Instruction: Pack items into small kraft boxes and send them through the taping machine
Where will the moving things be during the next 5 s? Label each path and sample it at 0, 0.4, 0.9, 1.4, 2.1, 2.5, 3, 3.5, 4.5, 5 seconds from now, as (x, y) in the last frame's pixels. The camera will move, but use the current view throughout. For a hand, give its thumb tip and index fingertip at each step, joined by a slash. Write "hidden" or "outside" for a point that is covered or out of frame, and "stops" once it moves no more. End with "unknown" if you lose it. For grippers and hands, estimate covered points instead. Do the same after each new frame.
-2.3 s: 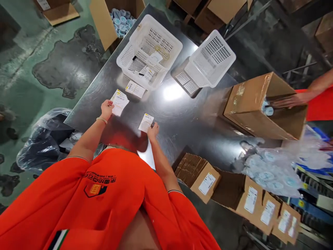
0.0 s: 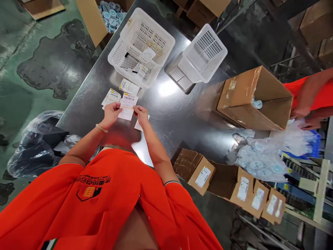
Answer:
white shipping label bundle: (127, 106) (128, 106) (128, 107) (129, 126) (130, 126) (131, 126) (130, 126) (128, 127) (129, 134) (129, 135)
white shipping label bundle: (111, 99) (111, 99) (111, 99) (114, 101) (114, 102) (114, 102) (103, 107) (90, 111) (90, 111) (100, 104)
white shipping label: hidden hidden hidden hidden (114, 104) (114, 104) (114, 104) (115, 102) (120, 117) (120, 117)
left hand: (124, 109)/(123, 107) (123, 109)/(123, 107) (124, 111)/(123, 109) (114, 108)/(109, 101) unknown
right hand: (131, 103)/(132, 110) (131, 103)/(132, 109) (130, 105)/(132, 111) (130, 124)/(133, 127) (132, 124)/(134, 128) (132, 124)/(135, 128) (132, 124)/(134, 127) (130, 125)/(132, 128) (130, 132)/(133, 134) (130, 134)/(133, 136)

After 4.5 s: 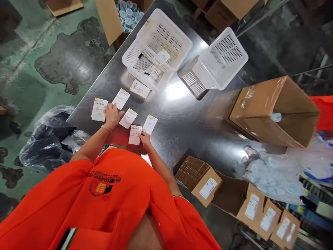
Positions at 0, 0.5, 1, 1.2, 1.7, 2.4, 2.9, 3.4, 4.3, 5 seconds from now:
white shipping label bundle: (135, 135) (135, 136) (139, 127) (140, 123) (141, 114) (139, 106) (139, 104) (141, 102) (142, 103) (143, 105)
white shipping label bundle: (99, 110) (109, 103) (120, 95) stops
right hand: (136, 133)/(139, 135) (136, 135)/(139, 137) (141, 126)/(143, 130) (143, 120)/(144, 125) (144, 112)/(145, 118) (143, 105)/(144, 108) (146, 105)/(146, 106) (141, 114)/(149, 109) (145, 110)/(146, 113) (148, 104)/(149, 108)

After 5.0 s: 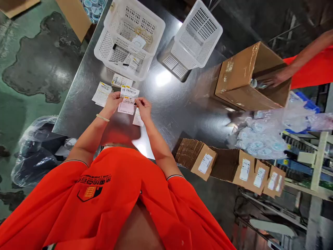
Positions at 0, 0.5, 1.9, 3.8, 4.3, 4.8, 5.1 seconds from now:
white shipping label bundle: (128, 99) (124, 107) hidden hidden hidden hidden hidden
stack of flat kraft boxes: (278, 184) (278, 184) (278, 184) hidden (282, 192) stops
small labeled kraft box: (279, 183) (279, 183) (279, 183) hidden (281, 190) (305, 193) (315, 191)
left hand: (129, 98)/(126, 97) (123, 106)/(118, 103) (180, 148)/(176, 139) unknown
right hand: (133, 97)/(135, 102) (134, 117)/(148, 112) (165, 167)/(167, 166) unknown

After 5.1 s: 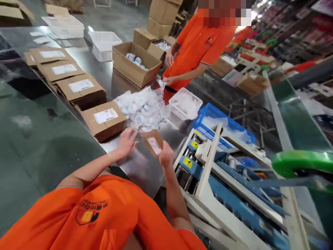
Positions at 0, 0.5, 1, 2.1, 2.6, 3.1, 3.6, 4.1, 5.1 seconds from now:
small labeled kraft box: (153, 143) (147, 158) (139, 162) (140, 150) (136, 141) (136, 140) (147, 149) stops
round item in plastic bag: hidden hidden hidden hidden hidden (143, 121) (151, 150) (149, 150) (145, 151)
left hand: (137, 141)/(139, 136) (146, 150)/(144, 150) (154, 157)/(152, 155) (139, 151)/(140, 141) (136, 146)/(131, 135) (132, 147)/(135, 135) (147, 158)/(150, 142) (146, 157)/(145, 154) (144, 147)/(144, 144)
right hand: (157, 143)/(158, 141) (156, 157)/(153, 153) (139, 172)/(137, 173) (140, 151)/(148, 144) (139, 143)/(137, 144) (140, 116)/(138, 117) (153, 153)/(149, 149) (150, 151)/(147, 150) (147, 158)/(146, 158)

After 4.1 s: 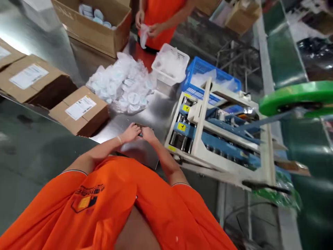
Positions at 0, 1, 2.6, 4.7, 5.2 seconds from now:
small labeled kraft box: (139, 131) (140, 131) (185, 116) hidden (300, 169)
small labeled kraft box: (80, 108) (80, 108) hidden (81, 113) (142, 135)
left hand: (142, 138)/(140, 135) (137, 130)/(137, 126) (188, 124)/(188, 109) (81, 126)/(74, 122) (136, 131)/(139, 127)
right hand: (144, 131)/(142, 131) (144, 138)/(143, 138) (153, 138)/(156, 136) (96, 108)/(94, 103) (151, 134)/(148, 134)

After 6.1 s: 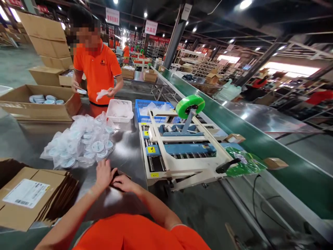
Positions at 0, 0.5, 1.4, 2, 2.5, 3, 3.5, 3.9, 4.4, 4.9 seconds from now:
small labeled kraft box: (116, 181) (116, 177) (99, 177) (107, 174) (118, 172) (116, 172) (116, 173) (120, 171) (146, 141) hidden
round item in plastic bag: hidden hidden hidden (108, 146) (112, 159) (117, 173) (116, 170) hidden hidden hidden
left hand: (112, 169)/(114, 167) (114, 180)/(116, 175) (99, 184)/(92, 172) (108, 182)/(103, 168) (118, 175)/(115, 171) (118, 176)/(118, 172) (115, 172)/(114, 169) (119, 178)/(114, 166) (146, 146)/(144, 137) (118, 168)/(121, 156)
right hand: (110, 184)/(112, 188) (114, 176)/(115, 176) unknown

